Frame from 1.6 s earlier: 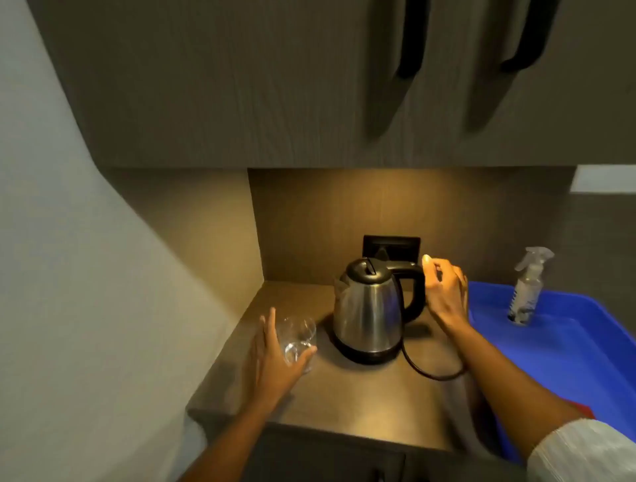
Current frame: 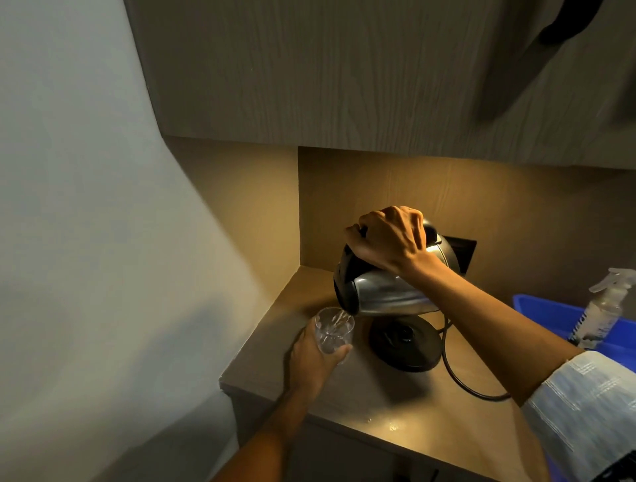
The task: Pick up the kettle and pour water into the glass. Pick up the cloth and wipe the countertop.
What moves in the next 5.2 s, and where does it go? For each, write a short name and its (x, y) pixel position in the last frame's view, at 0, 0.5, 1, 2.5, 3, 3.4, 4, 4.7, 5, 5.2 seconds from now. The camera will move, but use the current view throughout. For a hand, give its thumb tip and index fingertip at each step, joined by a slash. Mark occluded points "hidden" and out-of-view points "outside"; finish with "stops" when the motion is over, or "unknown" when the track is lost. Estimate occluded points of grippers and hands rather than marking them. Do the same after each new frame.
stainless steel electric kettle: hidden (389, 273) (397, 289) (416, 310) stops
clear drinking glass: (333, 332) (334, 331) (334, 332) (337, 336) (337, 336) (337, 336) (312, 319) (305, 332) (332, 347) (337, 349)
red cloth: outside outside outside outside outside (421, 397) (354, 363) (386, 395) (434, 416) (434, 416)
left hand: (352, 347)/(317, 316) (353, 346)/(317, 315) (352, 348)/(318, 314) (514, 419)/(518, 399) (573, 409)/(559, 376) (355, 350)/(342, 328) (334, 331)/(297, 309) (327, 348)/(292, 322) (355, 365)/(317, 337) (360, 369)/(323, 337)

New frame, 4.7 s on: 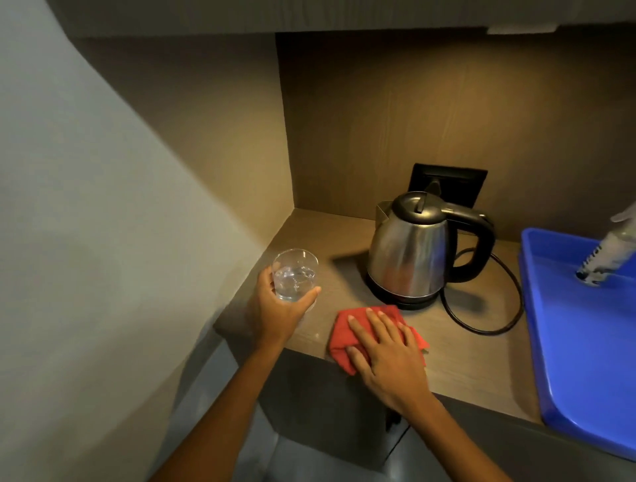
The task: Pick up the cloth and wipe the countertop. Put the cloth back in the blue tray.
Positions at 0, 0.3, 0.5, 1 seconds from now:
clear drinking glass: (294, 276) (324, 290) (329, 291) (333, 298)
red cloth: (373, 338) (412, 353) (410, 354) (516, 336)
left hand: (318, 291)/(281, 266) (347, 307)/(309, 280) (353, 310)/(315, 281) (494, 315)/(478, 278)
right hand: (352, 347)/(353, 314) (420, 329)/(437, 315) (411, 339)/(430, 334) (548, 324)/(533, 300)

